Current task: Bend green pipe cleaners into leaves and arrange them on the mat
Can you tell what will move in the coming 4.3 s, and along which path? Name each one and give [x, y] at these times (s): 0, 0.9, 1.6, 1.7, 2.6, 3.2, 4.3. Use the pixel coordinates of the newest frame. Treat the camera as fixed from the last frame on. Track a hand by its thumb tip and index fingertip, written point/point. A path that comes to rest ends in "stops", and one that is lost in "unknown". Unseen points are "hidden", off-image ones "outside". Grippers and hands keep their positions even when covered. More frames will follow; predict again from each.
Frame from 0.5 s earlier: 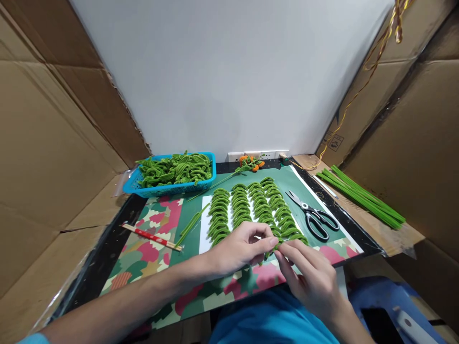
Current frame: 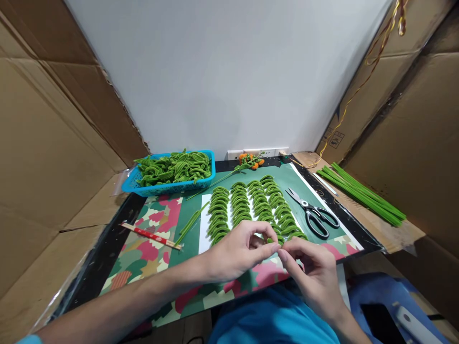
green pipe cleaner leaf: [278, 243] [281, 241] [279, 245] [279, 245] [280, 239] [280, 242] [274, 233]
left hand: [288, 248]/[276, 251] [278, 244]/[274, 250] [272, 253]/[274, 262] [272, 252]/[274, 261] [277, 246]/[275, 252] [275, 249]/[273, 256] [270, 238]/[270, 243]
right hand: [280, 253]/[281, 264] [284, 246]/[283, 254] [282, 246]/[284, 258] [283, 246]/[284, 259] [283, 246]/[278, 248] [285, 249]/[278, 251] [281, 240]/[272, 235]

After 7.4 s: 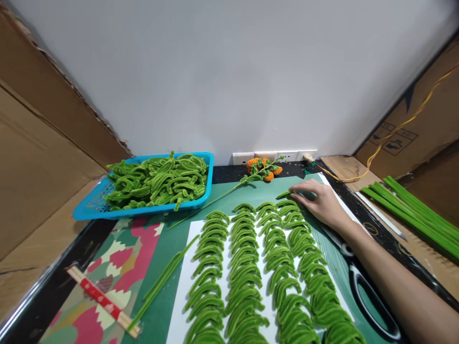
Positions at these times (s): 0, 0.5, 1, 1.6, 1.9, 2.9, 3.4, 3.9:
green pipe cleaner leaf: hidden hidden hidden hidden hidden hidden [199, 218] [194, 210]
right hand: [292, 194]/[289, 192] [295, 193]/[285, 195] [299, 198]/[286, 200] [293, 194]/[280, 193] [296, 195]/[284, 193] [313, 186]/[301, 176] [298, 210]/[277, 200] [310, 189]/[299, 186]

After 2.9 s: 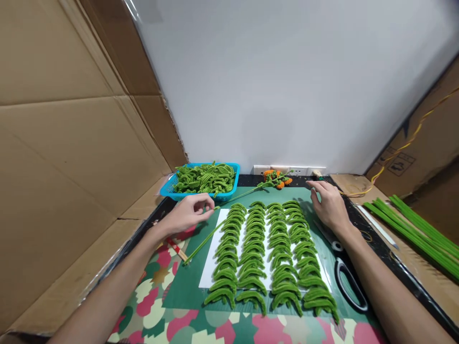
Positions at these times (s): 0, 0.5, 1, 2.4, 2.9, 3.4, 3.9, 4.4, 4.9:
green pipe cleaner leaf: hidden [230, 195] [228, 191] hidden hidden hidden [221, 203] [221, 200] [233, 205]
left hand: [213, 212]/[211, 212] [229, 198]/[224, 196] [229, 202]/[225, 190] unknown
right hand: [312, 191]/[304, 182] [294, 202]/[279, 194] [309, 193]/[302, 190] [272, 202]/[271, 206] [271, 205]/[268, 207] [267, 200]/[266, 205] [256, 203]/[255, 210] [257, 200]/[256, 203] [260, 199]/[253, 185]

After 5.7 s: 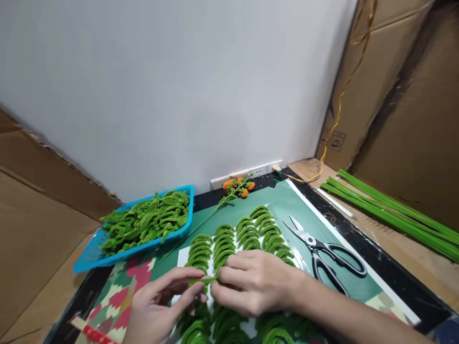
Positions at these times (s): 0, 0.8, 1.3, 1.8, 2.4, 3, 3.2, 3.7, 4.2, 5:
green pipe cleaner leaf: [204, 280] [204, 280] [210, 286] [208, 291] [220, 298] [221, 290] [221, 287] [220, 294] [220, 291] [217, 295]
left hand: [205, 286]/[200, 278] [189, 277]/[193, 272] [197, 285]/[201, 287] [200, 286]/[205, 278] [221, 329]/[211, 277] [220, 298]/[215, 275] [217, 294]/[214, 278] [220, 297]/[221, 290] [216, 291]/[216, 290] [210, 294]/[212, 305]
right hand: [215, 294]/[222, 291] [216, 294]/[219, 291] [217, 299]/[217, 293] [221, 311]/[213, 305] [224, 311]/[223, 312] [221, 295]/[236, 300] [222, 299]/[237, 301] [223, 306]/[234, 308] [227, 296]/[228, 301] [233, 292]/[229, 305]

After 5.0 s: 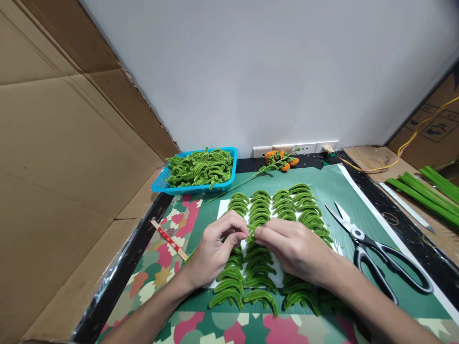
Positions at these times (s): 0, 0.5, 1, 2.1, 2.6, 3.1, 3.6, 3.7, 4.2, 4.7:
left hand: [246, 232]/[247, 240] [248, 233]/[251, 238] [246, 235]/[251, 237] [246, 225]/[249, 232] [246, 233]/[251, 230] [250, 237]/[250, 236] [250, 232]/[249, 237] [249, 231]/[247, 239] [247, 230]/[246, 240] [245, 230]/[240, 246]
right hand: [266, 237]/[260, 246] [263, 238]/[259, 246] [259, 238]/[261, 248] [258, 239]/[260, 245] [269, 236]/[263, 245] [263, 245]/[260, 249] [261, 247]/[257, 250] [260, 245]/[258, 248] [258, 238]/[263, 240] [253, 243]/[258, 236]

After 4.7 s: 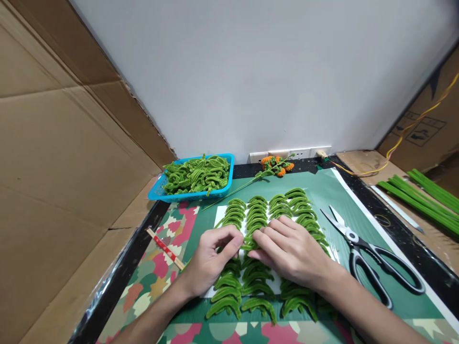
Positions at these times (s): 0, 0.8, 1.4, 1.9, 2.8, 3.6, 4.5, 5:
green pipe cleaner leaf: [248, 245] [249, 245] [250, 245] [251, 246] [250, 243] [244, 234] [251, 233] [253, 233]
left hand: [243, 237]/[238, 253] [244, 236]/[238, 254] [243, 237]/[236, 254] [244, 240]/[239, 252] [247, 246]/[249, 243] [242, 237]/[243, 234] [247, 237]/[248, 239] [249, 236]/[248, 237]
right hand: [251, 249]/[256, 243] [250, 252]/[267, 257] [253, 247]/[269, 261] [253, 248]/[270, 258] [256, 245]/[256, 249] [257, 242]/[245, 231] [259, 236]/[257, 240] [258, 237]/[258, 241]

